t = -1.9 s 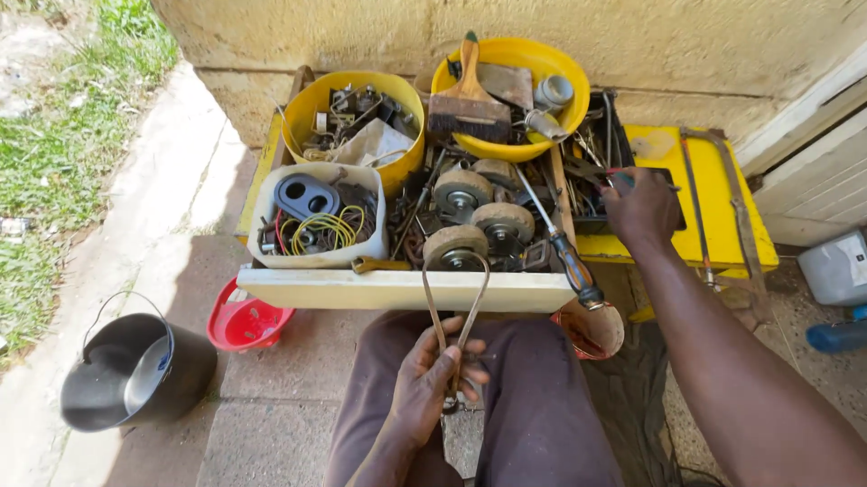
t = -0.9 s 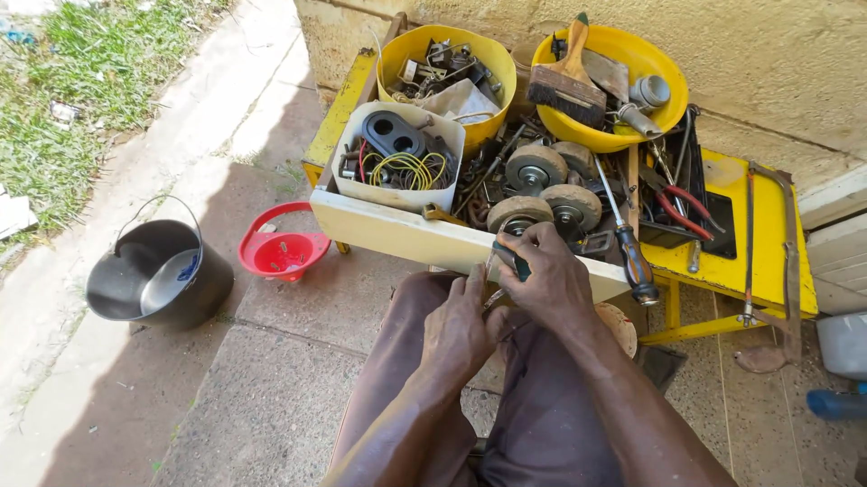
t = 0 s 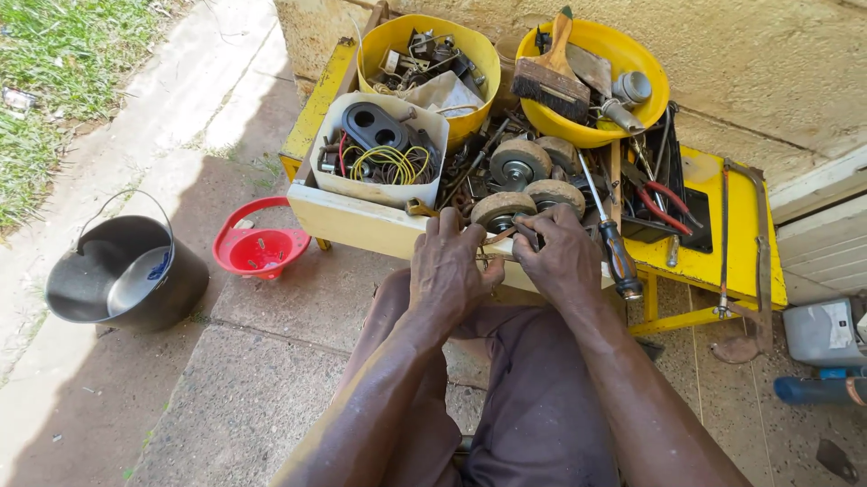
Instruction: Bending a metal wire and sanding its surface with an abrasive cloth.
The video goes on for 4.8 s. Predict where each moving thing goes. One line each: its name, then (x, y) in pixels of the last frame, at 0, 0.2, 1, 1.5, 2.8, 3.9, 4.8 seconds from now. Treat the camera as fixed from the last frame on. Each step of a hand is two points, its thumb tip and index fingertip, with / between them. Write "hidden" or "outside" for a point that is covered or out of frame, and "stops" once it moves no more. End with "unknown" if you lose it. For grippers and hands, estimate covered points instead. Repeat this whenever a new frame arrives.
right hand: (519, 240)/(520, 221) (512, 244)/(507, 229) (511, 247)/(520, 247) (504, 253)/(511, 261) (511, 248)/(514, 262) (503, 246)/(507, 249) (508, 254)/(515, 263)

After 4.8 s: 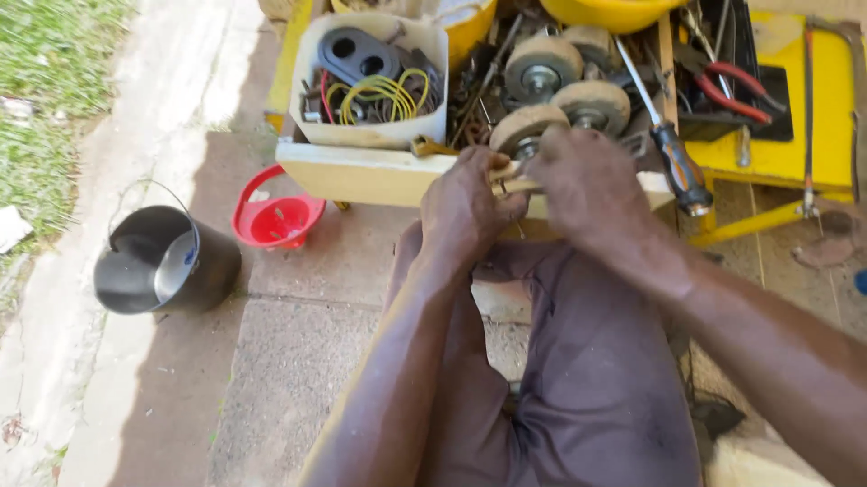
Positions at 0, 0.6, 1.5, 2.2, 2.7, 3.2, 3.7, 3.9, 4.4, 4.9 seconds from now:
bent metal wire loop: (509, 177) (520, 178) (519, 173) (546, 213) (521, 216) (522, 216) (516, 213) (514, 218) (526, 215) (520, 210)
teal abrasive cloth: hidden hidden hidden (608, 178) (540, 171) (538, 179) (542, 165) (540, 180) (562, 160) (546, 166)
left hand: (525, 199)/(502, 167) (529, 192)/(512, 158) (528, 198)/(508, 161) (530, 243)/(509, 217) (533, 245)/(511, 218) (531, 244)/(511, 220) (523, 241)/(506, 222) (530, 241)/(510, 220) (523, 247)/(506, 228) (530, 242)/(509, 220)
right hand: (539, 182)/(548, 191) (533, 173)/(541, 179) (569, 172)/(574, 166) (593, 196)/(593, 155) (524, 199)/(528, 184) (532, 211)/(539, 188) (547, 201)/(547, 175) (521, 191)/(534, 170) (564, 196)/(548, 176) (539, 205)/(547, 179)

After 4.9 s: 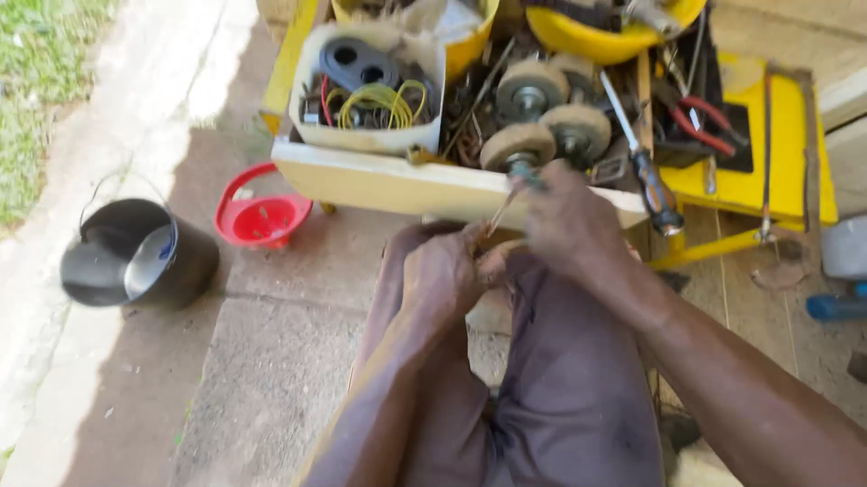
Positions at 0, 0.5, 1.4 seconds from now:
bent metal wire loop: (503, 219) (521, 221) (513, 240)
teal abrasive cloth: (528, 179) (584, 151) (552, 194)
left hand: (511, 249)/(492, 228) (506, 253)/(487, 232) (515, 274)/(492, 254)
right hand: (520, 215)/(529, 191) (585, 175)/(574, 169) (533, 213)/(536, 180)

